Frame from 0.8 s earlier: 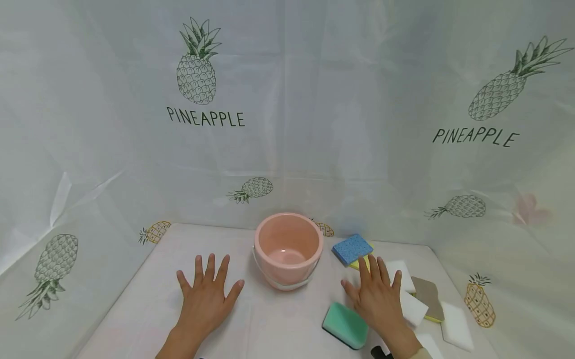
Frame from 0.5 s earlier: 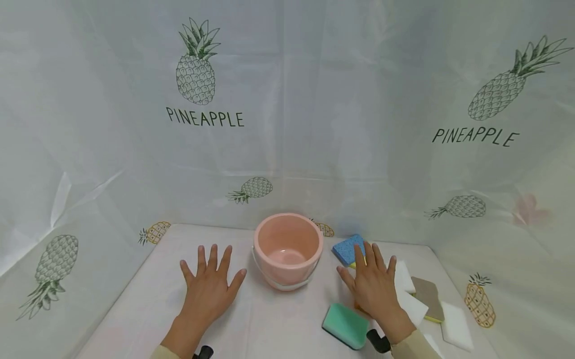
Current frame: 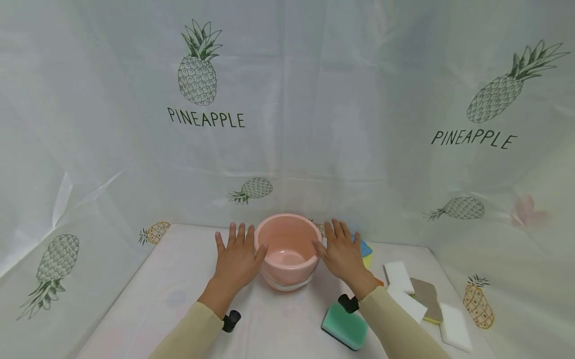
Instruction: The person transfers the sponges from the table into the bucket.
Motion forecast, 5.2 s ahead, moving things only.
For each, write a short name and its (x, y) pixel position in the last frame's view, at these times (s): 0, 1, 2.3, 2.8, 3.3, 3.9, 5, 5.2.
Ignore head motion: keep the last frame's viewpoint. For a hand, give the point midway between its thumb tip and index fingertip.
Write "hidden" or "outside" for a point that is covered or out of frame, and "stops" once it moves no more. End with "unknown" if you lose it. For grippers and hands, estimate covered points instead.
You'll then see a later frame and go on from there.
pink plastic bucket: (288, 251) (287, 259) (282, 284) (276, 301) (269, 313) (267, 306) (272, 304) (272, 304)
left hand: (258, 239) (264, 241) (258, 266) (251, 283) (242, 295) (240, 285) unknown
right hand: (322, 234) (317, 247) (302, 267) (299, 283) unknown

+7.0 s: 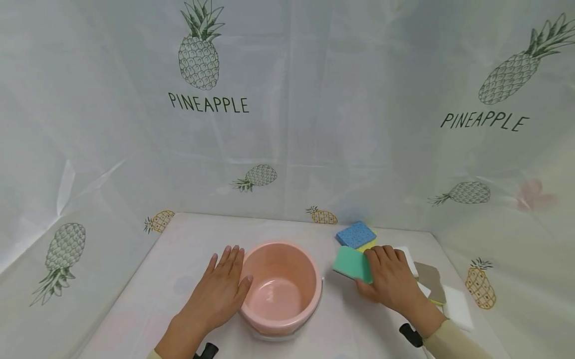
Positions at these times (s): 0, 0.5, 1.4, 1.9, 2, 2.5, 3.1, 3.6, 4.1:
green sponge: (355, 265) (346, 245) (301, 237) (282, 260) (281, 263) (275, 272) (272, 277) (271, 285) (274, 298)
right hand: (366, 270) (358, 250) (312, 243) (290, 265) (287, 268) (280, 275) (275, 280) (274, 284) (279, 271)

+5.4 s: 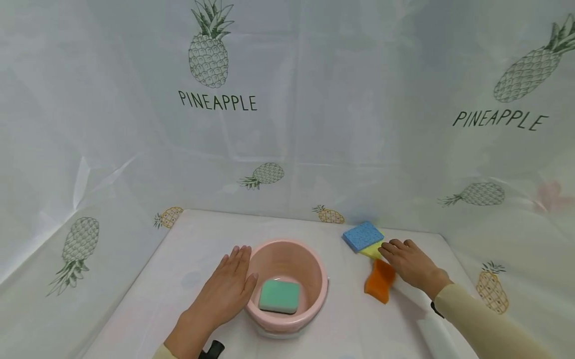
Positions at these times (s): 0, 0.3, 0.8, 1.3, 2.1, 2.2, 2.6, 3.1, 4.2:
orange sponge: (380, 281) (380, 281) (380, 280) (370, 274) (363, 266) (362, 262) (363, 248) (324, 234) (280, 269)
right hand: (394, 262) (392, 264) (386, 271) (382, 273) (377, 271) (377, 268) (377, 256) (339, 243) (291, 276)

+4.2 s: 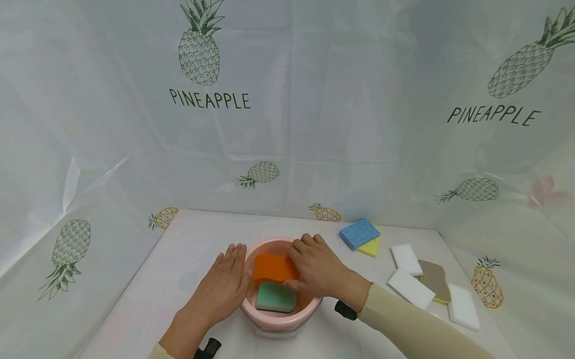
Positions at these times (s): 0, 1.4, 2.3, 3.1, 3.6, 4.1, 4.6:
orange sponge: (276, 268) (281, 289) stops
right hand: (287, 276) (295, 263) (411, 253) (448, 286) (443, 288) (440, 290) (446, 285)

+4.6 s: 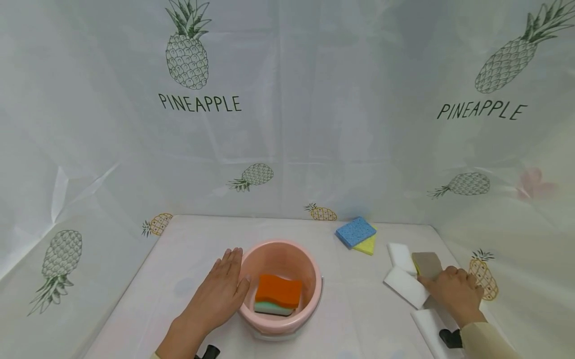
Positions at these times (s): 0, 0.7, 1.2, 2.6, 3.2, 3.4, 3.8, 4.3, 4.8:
gray and yellow scouring sponge: (429, 267) (425, 261) (421, 254) (373, 235) (328, 232) (309, 236) (283, 257) (276, 267) (275, 271)
right hand: (442, 280) (438, 279) (437, 274) (389, 244) (344, 239) (324, 243) (296, 264) (286, 275) (283, 276)

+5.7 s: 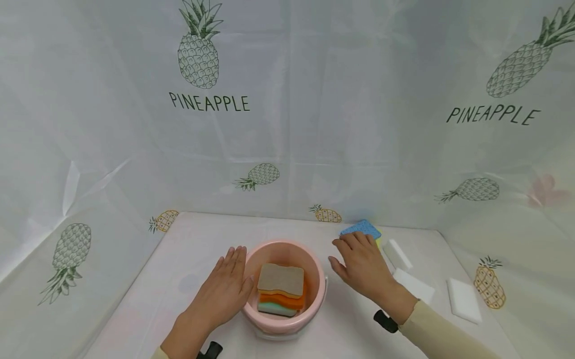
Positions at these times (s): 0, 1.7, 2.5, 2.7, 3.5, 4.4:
white sponge: (413, 287) (408, 286) (407, 286) (400, 280) (322, 242) (278, 279)
right hand: (336, 254) (415, 290) (419, 292) (410, 283) (335, 249) (286, 286)

